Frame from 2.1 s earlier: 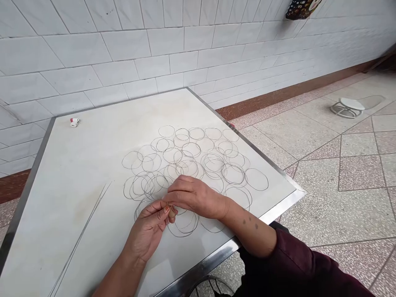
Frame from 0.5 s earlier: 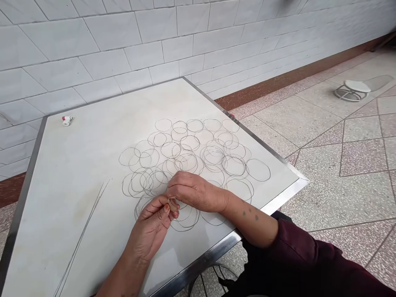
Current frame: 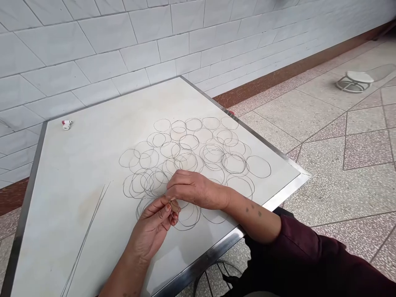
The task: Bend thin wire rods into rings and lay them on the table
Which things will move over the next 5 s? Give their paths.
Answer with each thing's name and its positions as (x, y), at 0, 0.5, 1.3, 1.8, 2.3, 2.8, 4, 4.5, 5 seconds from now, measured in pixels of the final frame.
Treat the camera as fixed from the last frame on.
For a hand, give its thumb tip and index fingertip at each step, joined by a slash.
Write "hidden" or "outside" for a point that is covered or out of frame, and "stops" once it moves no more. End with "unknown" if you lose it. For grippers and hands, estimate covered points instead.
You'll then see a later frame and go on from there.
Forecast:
thin wire bent into a loop: (173, 202) (172, 188) (170, 185) (169, 187) (168, 187) (170, 188) (163, 190) (165, 187) (166, 186)
left hand: (171, 204)/(175, 205) (165, 200)/(165, 205) (161, 198)/(163, 196) (161, 195)/(162, 191) (157, 196)/(157, 198) (159, 196)/(159, 199) (156, 194)/(157, 197) stops
right hand: (172, 196)/(167, 201) (177, 190)/(167, 166) (170, 212)/(167, 166) (169, 212)/(166, 168) (168, 219)/(166, 166) (168, 215)/(165, 168) (174, 199)/(171, 189) (175, 188)/(173, 182) (175, 177)/(174, 180)

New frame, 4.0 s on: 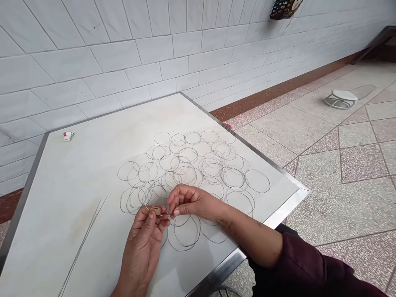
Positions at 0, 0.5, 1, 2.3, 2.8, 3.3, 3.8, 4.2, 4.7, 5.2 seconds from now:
thin wire bent into a loop: (162, 205) (164, 202) (166, 201) (173, 216) (177, 222) (178, 221) (177, 221) (171, 216) (169, 212) (166, 213)
left hand: (155, 210)/(156, 213) (153, 210)/(154, 215) (156, 209)/(155, 215) (167, 220)/(171, 232) (172, 223)/(178, 230) (172, 218)/(176, 229) (173, 218)/(177, 229) (165, 212)/(170, 226) (169, 216)/(164, 207) (169, 218)/(161, 207)
right hand: (173, 215)/(170, 205) (175, 204)/(172, 197) (175, 192)/(173, 195) (171, 218)/(166, 215) (175, 218)/(172, 222) (177, 221)/(176, 221) (176, 216)/(172, 220) (176, 215)/(175, 217) (172, 217)/(172, 218) (173, 218)/(167, 218)

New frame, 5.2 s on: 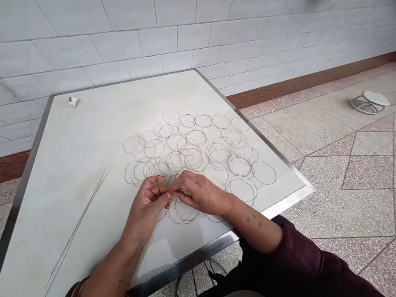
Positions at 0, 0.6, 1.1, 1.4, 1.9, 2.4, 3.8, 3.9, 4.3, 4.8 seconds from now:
thin wire bent into a loop: (170, 188) (169, 187) (170, 187) (170, 188) (170, 187) (175, 186) (169, 182) stops
left hand: (173, 192)/(165, 182) (167, 188)/(164, 181) (170, 190)/(168, 182) (170, 192)/(167, 183) (168, 191)/(167, 180) (172, 191)/(172, 183) (160, 187)/(153, 172) (161, 188)/(154, 172) (159, 184)/(155, 172) (159, 187)/(151, 171)
right hand: (177, 193)/(171, 192) (176, 191)/(171, 193) (178, 187)/(172, 190) (179, 188)/(173, 192) (179, 185)/(174, 188) (177, 186)/(173, 187) (168, 220)/(175, 158) (167, 214)/(174, 160) (169, 203)/(176, 158) (167, 214)/(184, 151)

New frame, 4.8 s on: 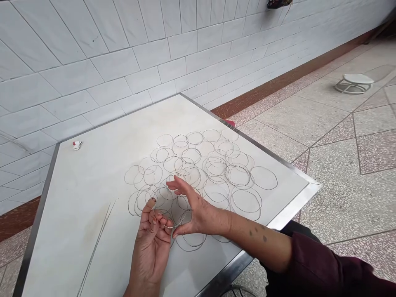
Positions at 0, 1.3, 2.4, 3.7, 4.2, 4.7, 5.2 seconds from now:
thin wire bent into a loop: (170, 207) (178, 185) (179, 188) (183, 223) (183, 221) (183, 220) (166, 191)
left hand: (160, 217)/(152, 200) (138, 181)/(130, 176) (115, 209)/(110, 203) (134, 223)/(135, 221) (127, 204)/(121, 202) (133, 197)/(130, 191) (131, 194)/(124, 185)
right hand: (172, 245)/(177, 177) (189, 184)/(184, 181) (188, 188)/(183, 186) (190, 222)/(182, 224) unknown

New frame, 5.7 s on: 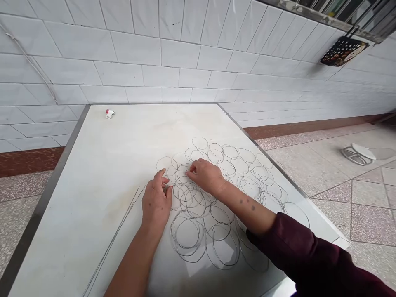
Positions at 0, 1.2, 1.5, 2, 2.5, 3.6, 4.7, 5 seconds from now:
thin wire bent into a loop: (187, 175) (186, 173) (186, 173) (186, 173) (186, 174) (181, 179) (184, 181) (180, 185)
thin wire ring: (185, 174) (185, 174) (185, 174) (185, 174) (185, 174) (176, 179) (170, 184) (165, 189)
left hand: (169, 187)/(166, 171) (169, 187)/(165, 172) (168, 185)/(164, 171) (168, 186)/(165, 171) (168, 185)/(164, 171) (168, 180)/(164, 170) (158, 176)/(155, 168) (173, 181)/(170, 167)
right hand: (189, 172)/(193, 175) (190, 171)/(191, 173) (189, 170)/(190, 173) (188, 172)/(189, 175) (187, 172)/(189, 175) (183, 174)/(181, 173) (182, 171)/(179, 173) (177, 177)/(176, 178)

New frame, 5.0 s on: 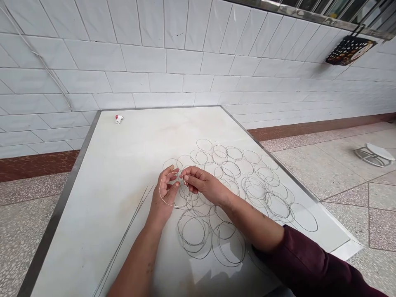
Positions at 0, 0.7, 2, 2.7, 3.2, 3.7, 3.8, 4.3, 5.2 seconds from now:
thin wire bent into a loop: (186, 185) (185, 183) (208, 187) (211, 193) (209, 199) (215, 204) (215, 204) (216, 210) (222, 218)
left hand: (179, 180)/(176, 167) (156, 172)/(172, 170) (172, 176)/(175, 174) (179, 185)/(178, 173) (200, 195)/(199, 186) (206, 200)/(209, 199) (208, 202)/(210, 202) (213, 206)/(218, 214) (218, 213)/(219, 223)
right hand: (183, 177)/(182, 178) (181, 176)/(183, 175) (209, 181)/(211, 186) (217, 190)/(216, 195) (217, 199)/(216, 203) (224, 203)/(216, 197) (225, 203)/(217, 198) (223, 207)/(216, 206) (224, 210)/(219, 212)

